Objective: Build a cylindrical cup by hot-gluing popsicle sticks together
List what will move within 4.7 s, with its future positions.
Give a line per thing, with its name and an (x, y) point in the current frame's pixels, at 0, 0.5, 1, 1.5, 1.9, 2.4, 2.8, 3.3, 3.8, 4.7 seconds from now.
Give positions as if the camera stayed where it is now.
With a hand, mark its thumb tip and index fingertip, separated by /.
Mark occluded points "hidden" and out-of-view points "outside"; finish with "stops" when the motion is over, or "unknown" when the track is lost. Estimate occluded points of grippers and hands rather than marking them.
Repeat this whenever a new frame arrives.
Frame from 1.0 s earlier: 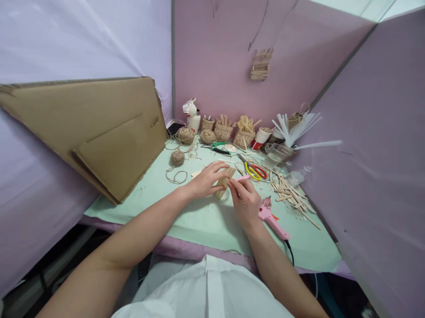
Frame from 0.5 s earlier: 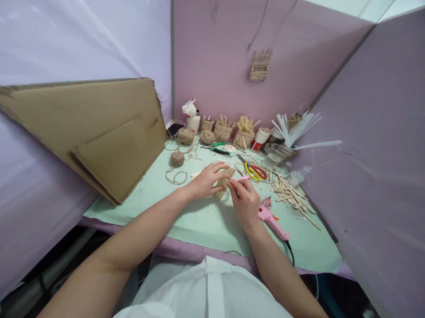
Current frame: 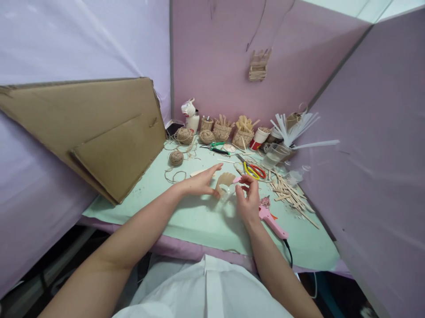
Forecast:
partly built popsicle-stick cup: (224, 186) (224, 184) (223, 183) (224, 183) (224, 183) (224, 182) (217, 163) (228, 184) stops
left hand: (220, 197)/(225, 163) (222, 196)/(230, 182) (224, 195)/(230, 178) (226, 195)/(230, 179) (225, 194)/(229, 179) (225, 196)/(229, 179) (227, 175)/(219, 158) (233, 191)/(229, 181) stops
right hand: (238, 185)/(242, 176) (240, 180)/(234, 178) (243, 181)/(239, 176) (230, 183)/(229, 184) (230, 183)/(228, 185) (245, 181)/(242, 171) (242, 180)/(240, 173) (236, 180)/(237, 172) stops

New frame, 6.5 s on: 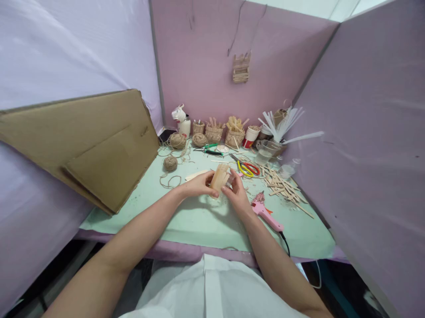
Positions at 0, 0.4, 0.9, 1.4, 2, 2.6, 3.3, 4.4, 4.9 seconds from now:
wooden popsicle stick: hidden hidden hidden (201, 175) (196, 163) (201, 177) (207, 188) (203, 181) (199, 173)
left hand: (221, 198)/(224, 179) (187, 153)/(188, 154) (198, 177)/(199, 178) (198, 170)/(200, 171) (198, 162)/(199, 161) (199, 177)/(199, 179) (207, 184)/(213, 184) (201, 181)/(205, 178) (199, 173)/(201, 172)
right hand: (221, 186)/(228, 169) (222, 184)/(239, 169) (210, 191)/(225, 171) (209, 194)/(224, 172) (229, 189)/(239, 174) (235, 195)/(234, 194) (209, 173)/(212, 179) (256, 196)/(256, 191) (263, 216)/(269, 215)

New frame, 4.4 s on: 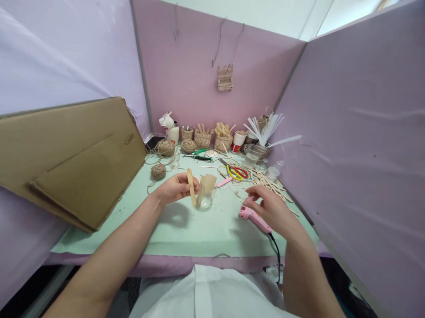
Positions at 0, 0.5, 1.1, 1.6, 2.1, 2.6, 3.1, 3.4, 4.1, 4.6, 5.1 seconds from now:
pink hot glue gun: (253, 216) (250, 212) (228, 195) (221, 195) (219, 197) (219, 197) (215, 201) (214, 202) (225, 209) (252, 218) (251, 227)
wooden popsicle stick: (192, 188) (187, 181) (191, 182) (194, 187) (194, 187) (194, 187) (190, 180) (190, 179) (187, 175) (193, 180) (208, 185)
left hand: (190, 188)/(194, 185) (187, 181)/(190, 180) (191, 182)/(194, 181) (194, 186)/(198, 183) (194, 186)/(198, 182) (194, 186)/(197, 181) (191, 179)/(193, 178) (191, 179)/(193, 177) (186, 173)/(188, 172) (195, 180)/(195, 178) (208, 190)/(207, 181)
right hand: (244, 200)/(244, 195) (253, 219)/(259, 218) (228, 204)/(217, 204) (219, 207)/(214, 207) (219, 207)/(214, 209) (218, 207)/(215, 210) (216, 210)/(213, 213) (215, 211)/(212, 214) (226, 219)/(226, 220) (243, 209)/(245, 202) (212, 176)/(212, 183)

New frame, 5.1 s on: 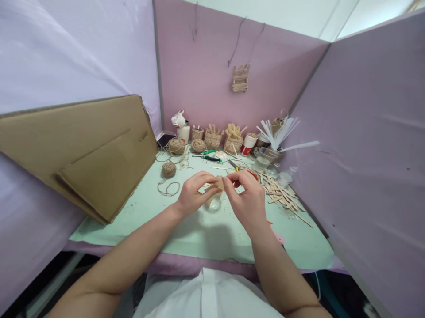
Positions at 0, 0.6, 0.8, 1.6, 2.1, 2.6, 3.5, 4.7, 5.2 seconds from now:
wooden popsicle stick: (221, 186) (221, 201) (219, 202) (218, 199) (218, 198) (218, 197) (218, 197) hidden hidden
left hand: (221, 192)/(220, 183) (216, 189)/(222, 189) (217, 190)/(222, 190) (218, 193)/(224, 192) (218, 193)/(224, 192) (216, 193)/(224, 191) (217, 192)/(225, 188) (214, 209)/(223, 188) (214, 209)/(223, 189)
right hand: (226, 177)/(226, 185) (226, 194)/(227, 198) (226, 193)/(226, 197) (223, 193)/(223, 196) (225, 193)/(220, 194) (224, 193)/(220, 192) (224, 194)/(221, 188) (219, 204)/(225, 185) (219, 199)/(224, 185)

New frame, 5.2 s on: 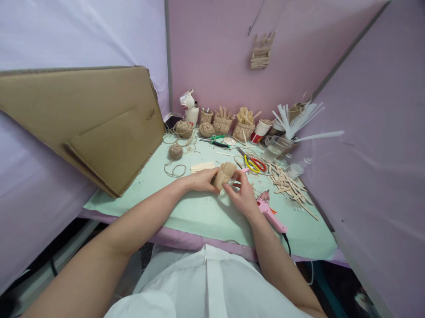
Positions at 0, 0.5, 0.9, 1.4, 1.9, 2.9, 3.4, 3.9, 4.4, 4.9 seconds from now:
wooden popsicle stick: hidden hidden hidden hidden hidden (206, 168) (206, 168) (211, 157) (216, 196) (214, 207)
left hand: (219, 193)/(229, 175) (218, 194)/(230, 174) (221, 192)/(227, 175) (222, 192)/(228, 173) (222, 192)/(230, 173) (205, 168)/(206, 167) (201, 166)/(203, 169) (211, 158)/(209, 158) (220, 196)/(220, 195) (218, 207)/(222, 205)
right hand: (225, 183)/(231, 170) (222, 188)/(230, 170) (224, 190)/(232, 170) (224, 187)/(236, 166) (226, 184)/(237, 166) (232, 181)/(246, 168) (236, 182)/(245, 171) (245, 181)/(245, 182) (235, 188)/(235, 195) (228, 194)/(227, 201)

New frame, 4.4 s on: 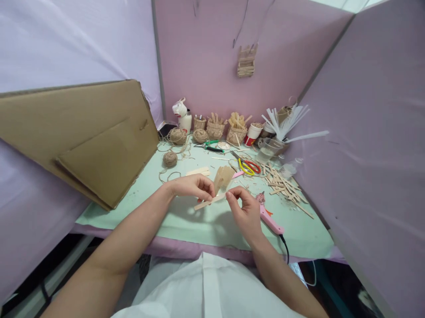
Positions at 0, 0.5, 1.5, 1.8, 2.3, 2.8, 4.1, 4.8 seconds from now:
pink hot glue gun: (265, 215) (265, 215) (259, 209) (265, 200) (240, 199) (235, 200) (234, 201) (232, 203)
wooden popsicle stick: (210, 202) (209, 213) (195, 171) (196, 172) (202, 184) (204, 185) (203, 185) (201, 178)
left hand: (214, 202)/(214, 201) (212, 213)/(217, 210) (195, 164)/(196, 163) (195, 165)/(196, 166) (202, 177)/(205, 175) (203, 180)/(206, 178) (204, 180)/(205, 177) (201, 173)/(203, 171)
right hand: (229, 193)/(229, 199) (222, 199)/(221, 206) (260, 217)/(267, 217) (265, 208)/(265, 210) (246, 212)/(231, 212) (240, 212)/(229, 212) (239, 212)/(228, 212) (237, 214)/(229, 218)

